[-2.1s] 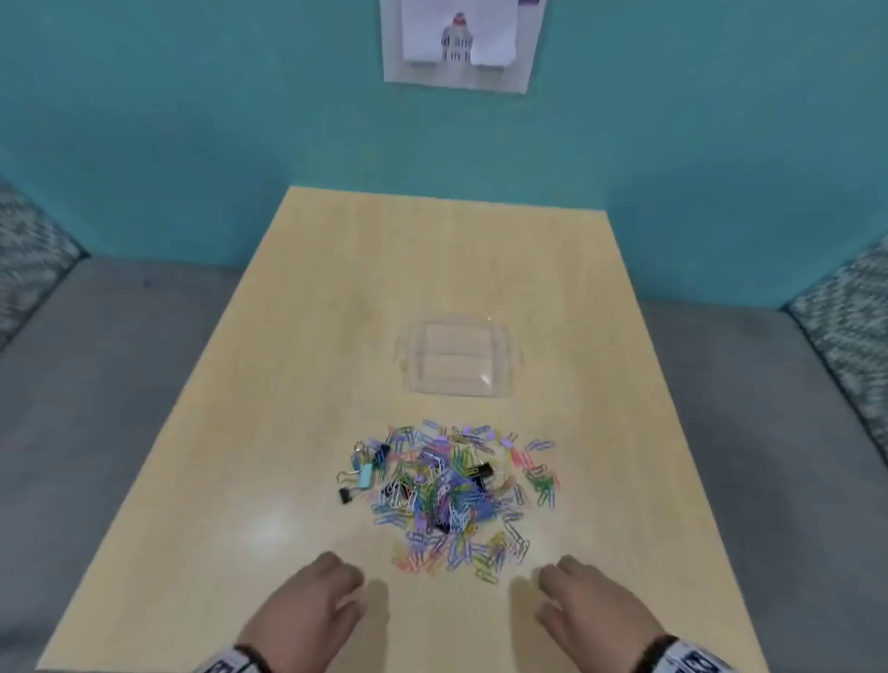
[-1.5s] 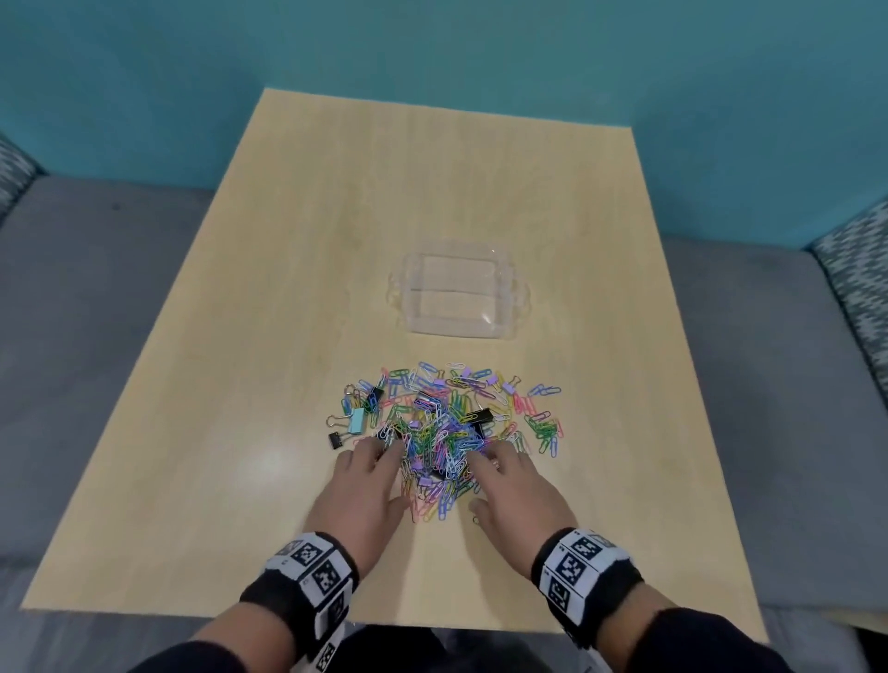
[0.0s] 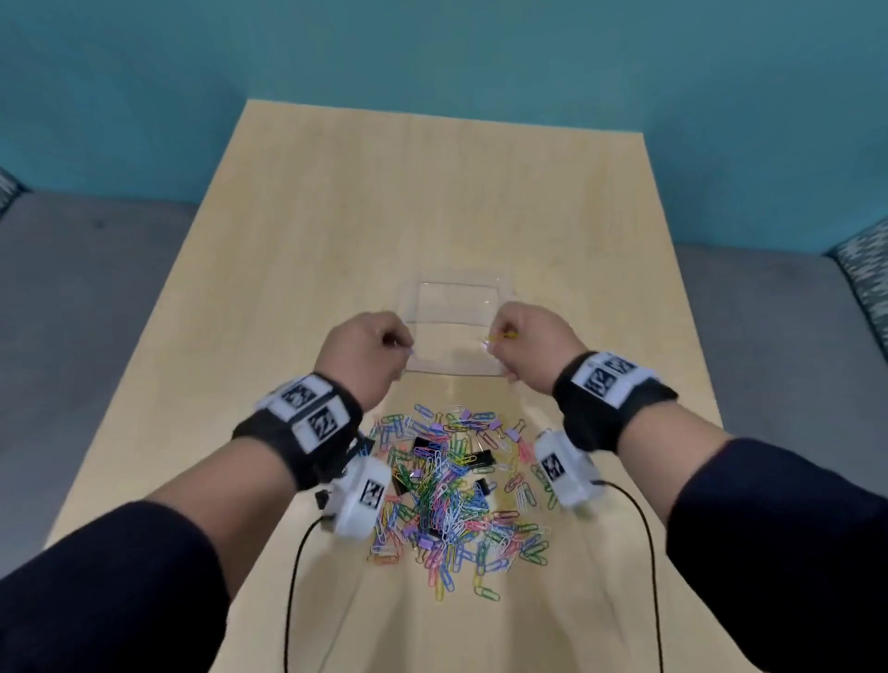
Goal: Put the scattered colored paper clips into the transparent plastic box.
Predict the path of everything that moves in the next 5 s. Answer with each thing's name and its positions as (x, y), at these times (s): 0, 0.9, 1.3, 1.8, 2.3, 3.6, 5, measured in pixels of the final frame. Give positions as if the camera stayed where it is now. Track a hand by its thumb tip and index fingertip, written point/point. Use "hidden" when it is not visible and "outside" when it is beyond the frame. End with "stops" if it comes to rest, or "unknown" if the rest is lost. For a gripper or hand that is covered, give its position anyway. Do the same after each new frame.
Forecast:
pile of colored paper clips: (451, 497) (451, 497) (451, 497) (441, 494) (446, 492) (455, 496) (446, 478)
left hand: (402, 353)/(412, 352) (356, 541)/(363, 507) (378, 578)/(367, 520) (384, 539)/(395, 495) (350, 570)/(394, 523) (373, 430)/(375, 431) (418, 530)/(448, 511)
right hand: (497, 343)/(496, 346) (573, 518)/(537, 468) (585, 578)/(578, 521) (510, 519)/(512, 491) (529, 511)/(526, 513) (544, 415)/(537, 406) (502, 506)/(511, 512)

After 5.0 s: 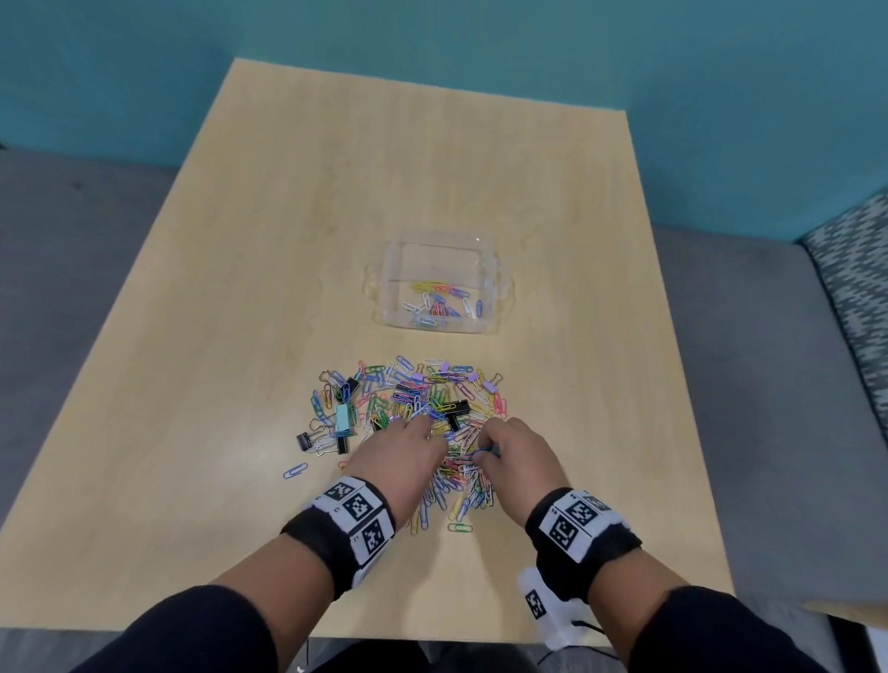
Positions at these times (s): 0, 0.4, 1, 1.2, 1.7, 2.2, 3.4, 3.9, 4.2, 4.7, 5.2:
pile of colored paper clips: (423, 420) (426, 420) (434, 436) (434, 436) (419, 419) (412, 410) (427, 402) (427, 402) (416, 409) (412, 402) (415, 400)
left hand: (396, 469)/(425, 453) (396, 457)/(426, 448) (420, 287)/(429, 283) (417, 285)/(424, 272) (445, 546)/(452, 471) (407, 478)/(427, 463) (426, 275)/(431, 280) (422, 493)/(418, 509) (429, 502)/(432, 508) (424, 468)/(436, 424) (392, 478)/(412, 465)
right hand: (477, 450)/(485, 455) (487, 439)/(495, 438) (473, 293)/(478, 290) (476, 275)/(473, 267) (480, 475)/(494, 430) (470, 455)/(462, 442) (473, 278)/(474, 275) (504, 490)/(507, 498) (461, 492)/(458, 489) (452, 469)/(454, 425) (475, 456)/(471, 457)

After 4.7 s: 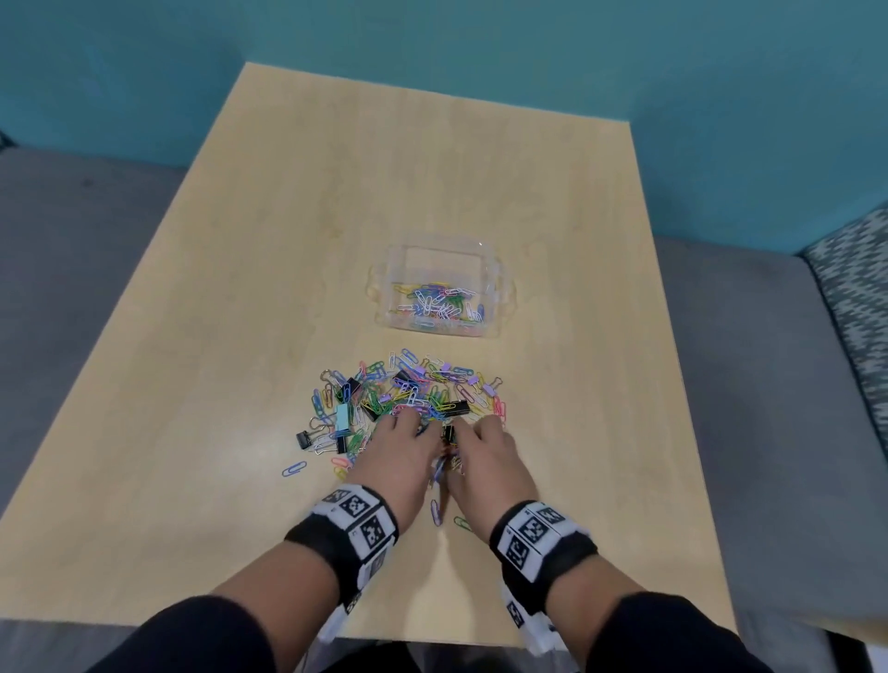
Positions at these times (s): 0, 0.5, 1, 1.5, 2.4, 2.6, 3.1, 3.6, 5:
pile of colored paper clips: (412, 402) (415, 401) (414, 421) (414, 421) (414, 421) (414, 421) (405, 405) (409, 410) (399, 419)
left hand: (422, 469)/(435, 426) (391, 479)/(411, 466) (418, 399)/(412, 402) (424, 293)/(420, 276) (403, 515)/(401, 518) (395, 551)/(401, 518) (412, 462)/(417, 435) (388, 467)/(392, 469) (399, 560)/(396, 564)
right hand: (450, 472)/(453, 427) (474, 459)/(470, 459) (496, 409)/(492, 411) (502, 293)/(492, 296) (498, 486)/(473, 465) (505, 498)/(492, 463) (452, 465)/(454, 444) (477, 458)/(474, 459) (491, 529)/(495, 522)

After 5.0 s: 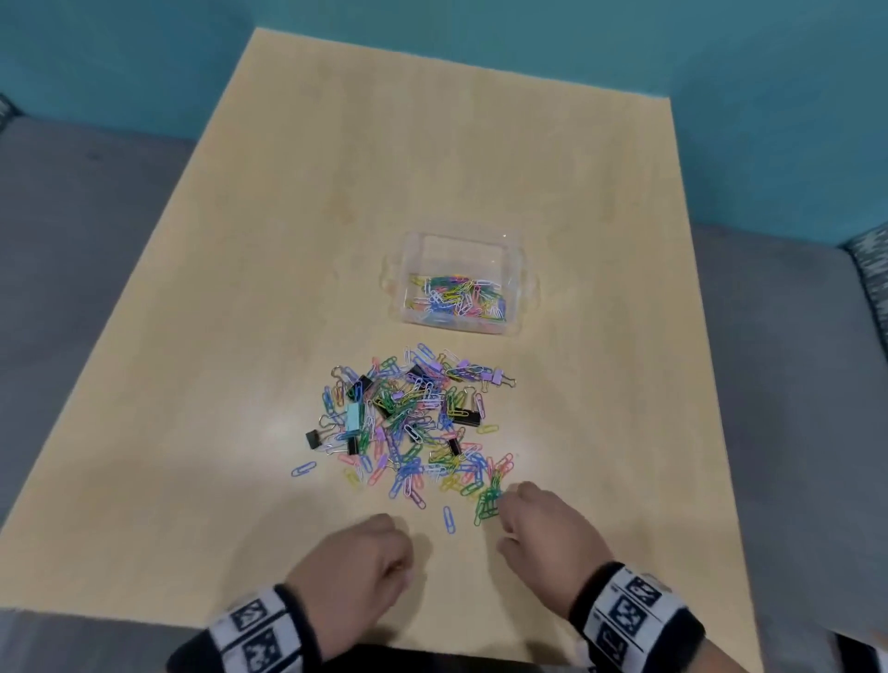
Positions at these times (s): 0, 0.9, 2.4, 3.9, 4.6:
pile of colored paper clips: (412, 423) (410, 405) (427, 423) (420, 425) (419, 419)
left hand: (410, 575)/(406, 575) (427, 470)/(432, 437) (439, 269)/(441, 262) (379, 400)/(381, 395) (388, 297)/(393, 291)
right hand: (505, 540)/(510, 534) (462, 468)/(466, 452) (479, 276)/(485, 269) (459, 464)/(453, 452) (507, 342)/(509, 333)

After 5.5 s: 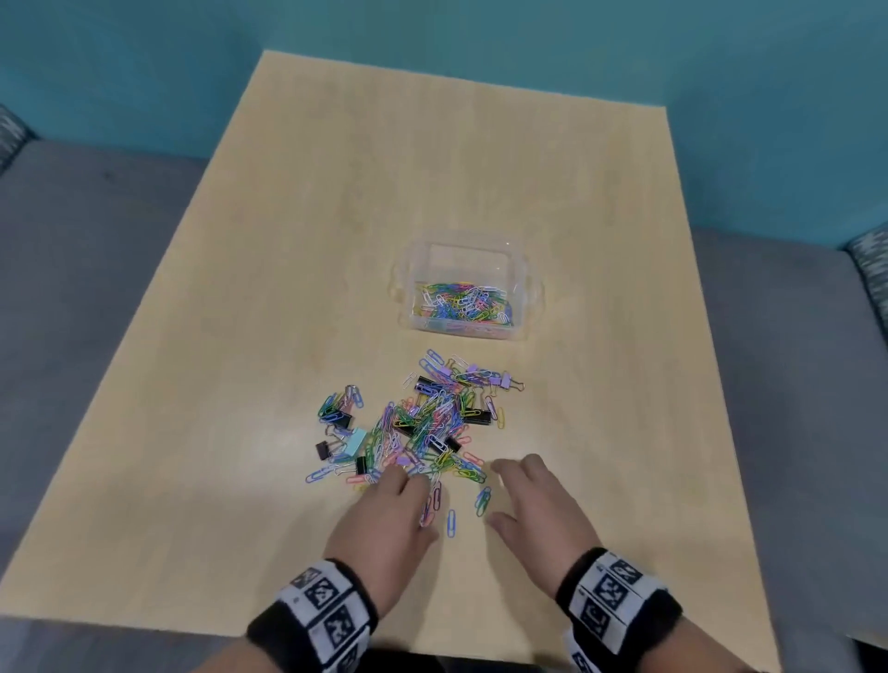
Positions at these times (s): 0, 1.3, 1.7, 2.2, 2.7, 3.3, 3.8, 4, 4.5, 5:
small black binder clip: (452, 444) (434, 477) (428, 338) (471, 285) (431, 383) (413, 389) (399, 395) stops
left hand: (433, 533)/(425, 499) (414, 494)/(422, 503) (416, 365)/(420, 356) (460, 307)/(462, 296) (417, 385)/(423, 371) (418, 378)/(405, 363) (424, 328)/(416, 319) (446, 287)/(447, 276) (422, 546)/(401, 511) (421, 505)/(443, 492)
right hand: (490, 520)/(486, 471) (515, 465)/(516, 464) (525, 350)/(529, 346) (494, 289)/(502, 281) (502, 337)/(515, 329) (489, 339)/(499, 331) (490, 327)/(498, 319) (478, 283)/(485, 278) (493, 517)/(499, 466) (475, 498)/(459, 487)

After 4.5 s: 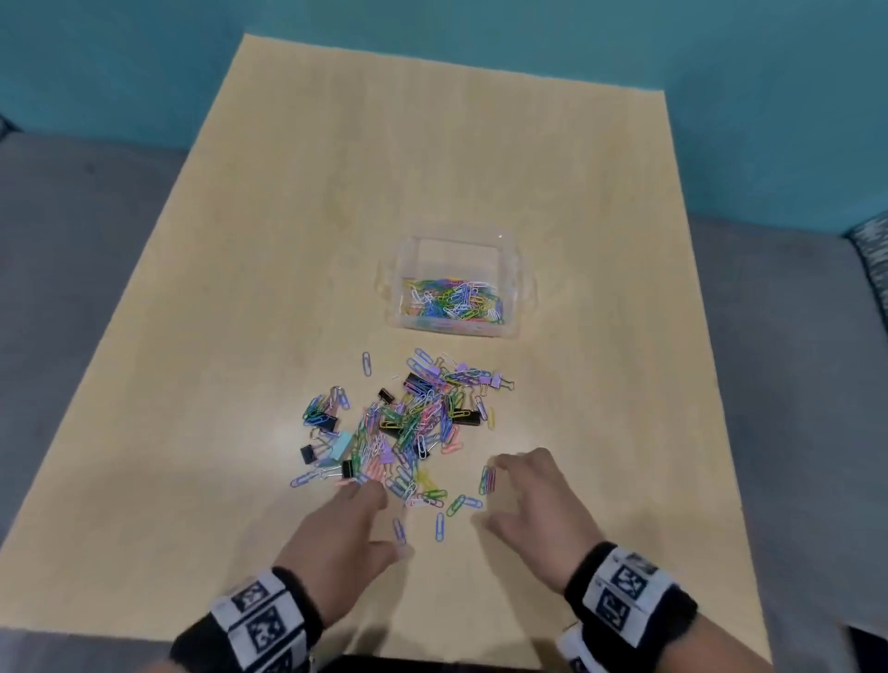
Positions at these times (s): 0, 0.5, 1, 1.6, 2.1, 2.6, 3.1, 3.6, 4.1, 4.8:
pile of colored paper clips: (413, 430) (407, 428) (409, 421) (409, 422) (409, 422) (409, 422) (407, 419) stops
small black binder clip: (422, 451) (422, 451) (422, 451) (422, 451) (422, 451) (422, 451) (448, 465) (474, 479) (472, 480) (461, 455)
left hand: (408, 552)/(387, 517) (409, 509)/(431, 496) (389, 505)/(417, 490) (430, 282)/(432, 284) (377, 552)/(397, 532) (386, 550)/(407, 475) (394, 508)/(418, 452) (386, 511)/(413, 465) (397, 521)/(417, 463) (411, 499)/(422, 447)
right hand: (482, 521)/(488, 469) (464, 502)/(448, 491) (481, 485)/(474, 484) (487, 286)/(487, 286) (499, 524)/(492, 520) (464, 521)/(466, 485) (452, 515)/(427, 458) (532, 518)/(487, 473) (517, 540)/(497, 512) (438, 491)/(422, 450)

